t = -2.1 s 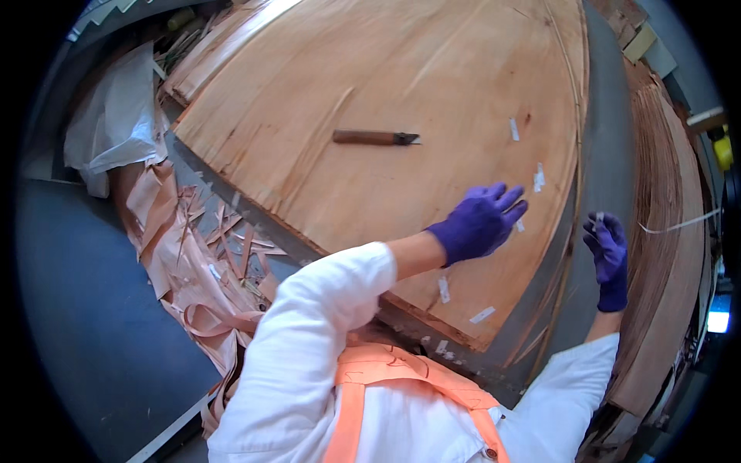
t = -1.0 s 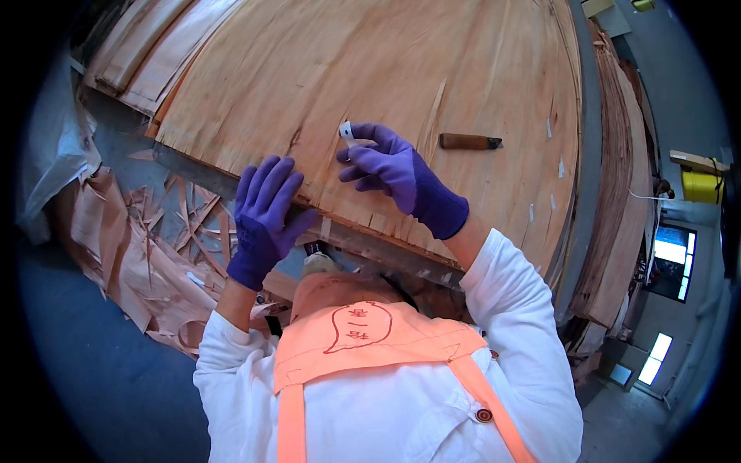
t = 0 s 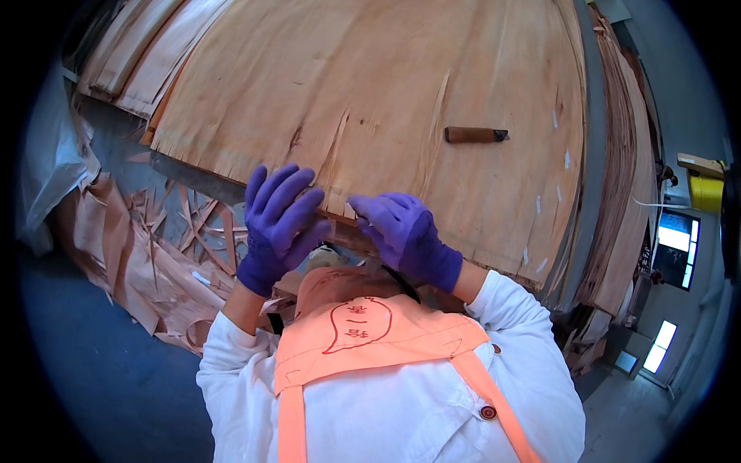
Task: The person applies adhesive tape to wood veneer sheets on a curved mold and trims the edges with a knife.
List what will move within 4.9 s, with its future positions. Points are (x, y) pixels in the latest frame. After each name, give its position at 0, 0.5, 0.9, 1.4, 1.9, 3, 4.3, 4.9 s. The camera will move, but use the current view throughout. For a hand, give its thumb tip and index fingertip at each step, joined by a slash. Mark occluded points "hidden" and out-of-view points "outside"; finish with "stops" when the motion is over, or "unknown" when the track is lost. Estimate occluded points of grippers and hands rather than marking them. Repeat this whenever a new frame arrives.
wooden-handled knife: (476, 135) (476, 135) (476, 135) (476, 135) (476, 135) (476, 135) (476, 135) (460, 118)
short white tape strip: (352, 211) (376, 211) (385, 203) (371, 206) (400, 184) (442, 165) (449, 216) (449, 186)
left hand: (322, 221)/(319, 195) (324, 213)/(337, 196) (329, 207)/(334, 172) (315, 198)/(323, 183) (311, 201)/(322, 182) (383, 238)/(392, 205) (408, 225)/(422, 214) (393, 222)/(406, 209)
right hand: (366, 226)/(354, 202) (376, 219)/(368, 195) (376, 217)/(377, 187) (366, 217)/(363, 188) (397, 203)/(398, 171) (433, 186)/(438, 158) (435, 228)/(455, 201) (463, 124)/(471, 100)

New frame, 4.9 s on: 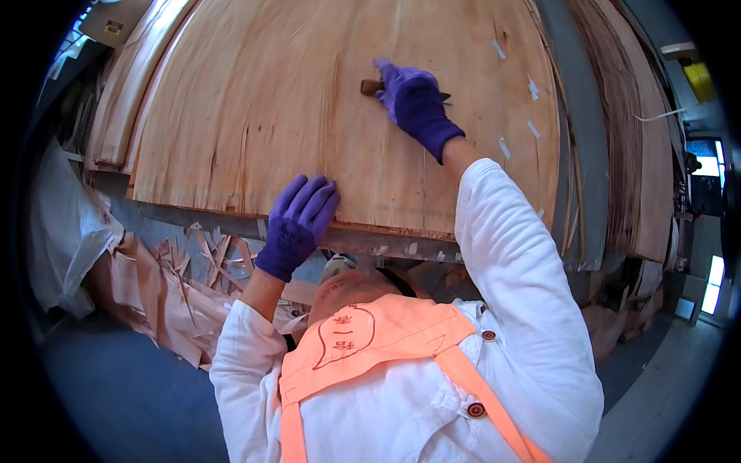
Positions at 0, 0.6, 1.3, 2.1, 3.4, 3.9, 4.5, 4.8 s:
wooden-handled knife: (376, 88) (409, 93) stops
short white tape strip: (355, 156) (348, 126) (335, 111) (324, 121) stops
left hand: (326, 211)/(335, 194) (325, 213)/(334, 195) (326, 213)/(333, 195) (325, 212)/(333, 196) (334, 211)/(340, 192) (328, 208)/(334, 193) (309, 205)/(326, 191) (455, 98)/(467, 83)
right hand: (381, 93)/(376, 66) (362, 135)/(351, 127) (344, 113)/(343, 95) (323, 114)/(332, 112) (340, 113)/(374, 106) (357, 134)/(377, 112) (653, 87)/(647, 77) (638, 59)/(629, 52)

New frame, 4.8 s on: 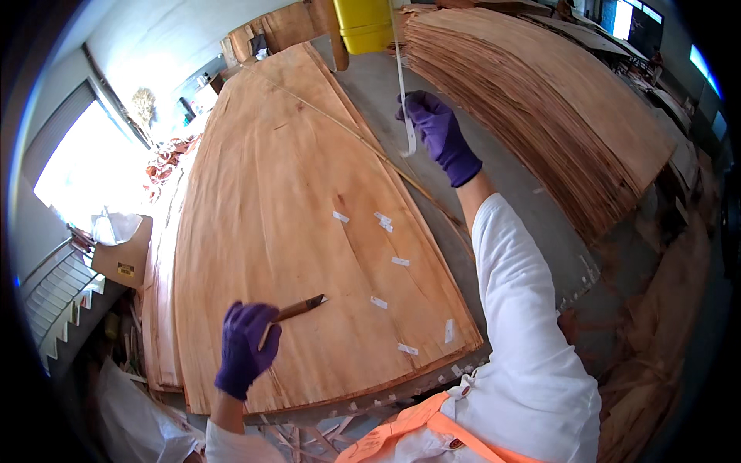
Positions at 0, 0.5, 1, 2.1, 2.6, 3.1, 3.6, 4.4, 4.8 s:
long white tape strip: (409, 130) (440, 221) (464, 316) (307, 381) (316, 388) (309, 339) (283, 308) (282, 270) (279, 383)
left hand: (275, 329)/(275, 316) (436, 205)/(431, 194) (346, 232)/(349, 202) (304, 397)/(290, 390) (303, 399)/(293, 385) (295, 399)/(288, 385) (271, 326)/(266, 318) (244, 331)/(243, 316) (241, 418)/(225, 402)
right hand: (408, 100)/(400, 103) (445, 229)/(440, 231) (466, 326)/(461, 327) (303, 387)/(308, 393) (308, 395)/(314, 401) (305, 343)/(312, 347) (268, 306)/(272, 311) (265, 276)/(267, 274) (268, 391)/(260, 382)

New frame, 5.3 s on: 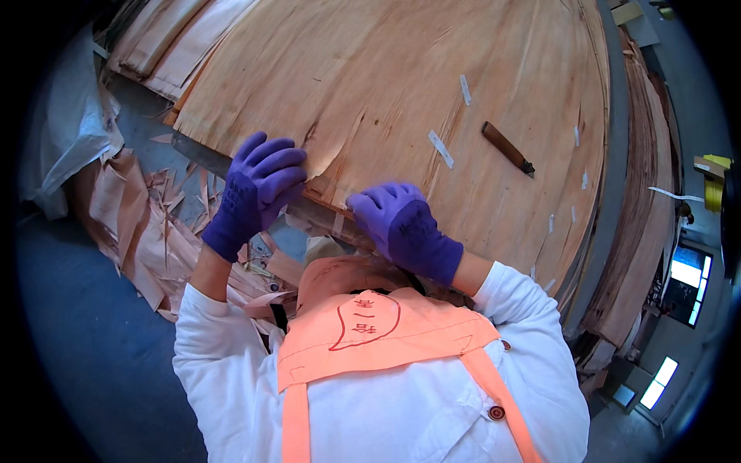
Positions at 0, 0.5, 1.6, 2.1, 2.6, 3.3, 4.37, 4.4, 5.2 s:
long white tape strip: hidden hidden (359, 182) (348, 173) (376, 142) (376, 144) (471, 155) (473, 157) (408, 142)
left hand: (300, 191)/(303, 172) (305, 192)/(306, 177) (317, 198)/(327, 183) (321, 197)/(327, 185) (318, 200)/(324, 186) (318, 202)/(326, 188) (338, 203)/(341, 181) (338, 204)/(342, 182) (358, 141)/(359, 124)
right hand: (363, 221)/(356, 204) (366, 224)/(358, 209) (360, 201)/(361, 183) (344, 185)/(346, 168) (373, 156)/(370, 142) (371, 133)/(367, 124) (475, 147)/(468, 133) (478, 151)/(470, 137) (411, 142)/(412, 103)

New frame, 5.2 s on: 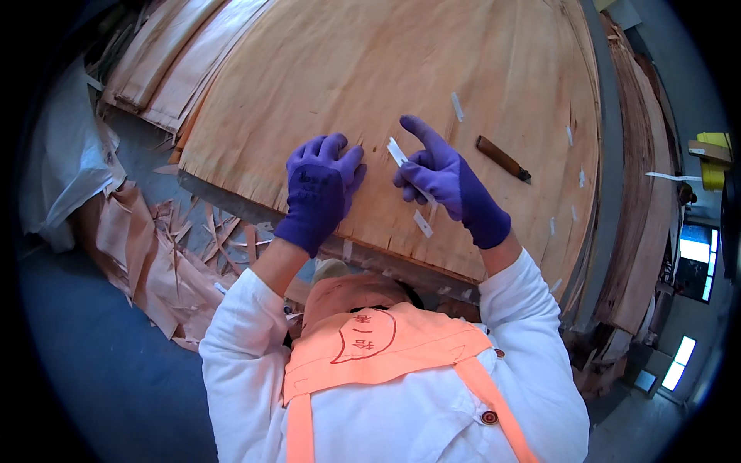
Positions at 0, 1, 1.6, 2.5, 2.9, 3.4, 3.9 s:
long white tape strip: (405, 166) (368, 149) (386, 98) (111, 156) (155, 152) (158, 154) (161, 157)
left hand: (358, 168)/(357, 152) (361, 166)/(361, 135) (313, 159)/(298, 131) (192, 164)/(189, 153) (193, 169)/(191, 153) (204, 158)/(189, 138) (203, 163)/(197, 141)
right hand: (408, 165)/(406, 126) (388, 153)/(390, 132) (420, 94)/(421, 85) (177, 127)/(185, 122) (207, 138)/(219, 125) (207, 134)/(220, 125) (217, 140)/(235, 115)

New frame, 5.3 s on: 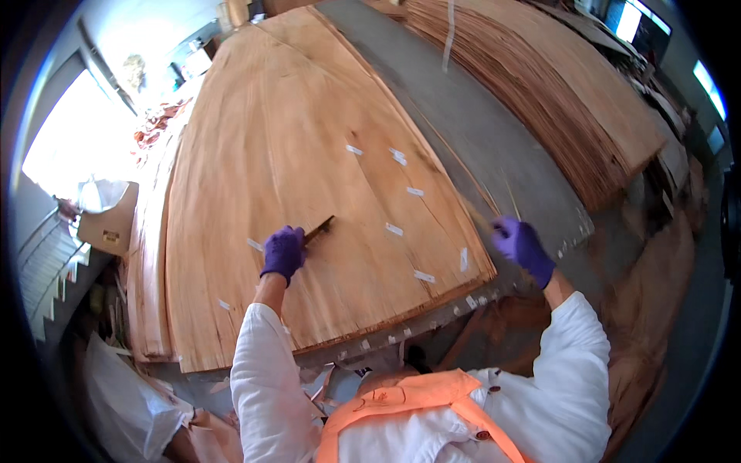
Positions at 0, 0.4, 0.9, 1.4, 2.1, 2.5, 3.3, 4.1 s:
wooden-handled knife: (313, 233) (287, 252) (329, 265) (343, 235) (182, 273) (182, 295) (171, 351) (174, 364)
long thin wooden stick: (446, 179) (349, 222) (349, 222) (349, 222) (378, 331) (367, 340) (309, 316) (231, 386)
large wood veneer sheet: (301, 179) (328, 207) (328, 214) (312, 209) (238, 219) (238, 212) (185, 242) (184, 271)
left hand: (303, 244)/(298, 238) (290, 260)/(294, 249) (337, 265)/(345, 268) (360, 228)/(364, 229) (238, 258)/(240, 264) (214, 289)/(217, 294) (203, 341)/(204, 339) (208, 359)/(208, 353)
right hand: (495, 238)/(493, 231) (485, 258)/(495, 258) (479, 240)/(482, 241) (412, 282)/(414, 269) (376, 355)/(380, 361) (366, 354)/(362, 355) (286, 333)/(288, 323) (221, 379)/(223, 365)

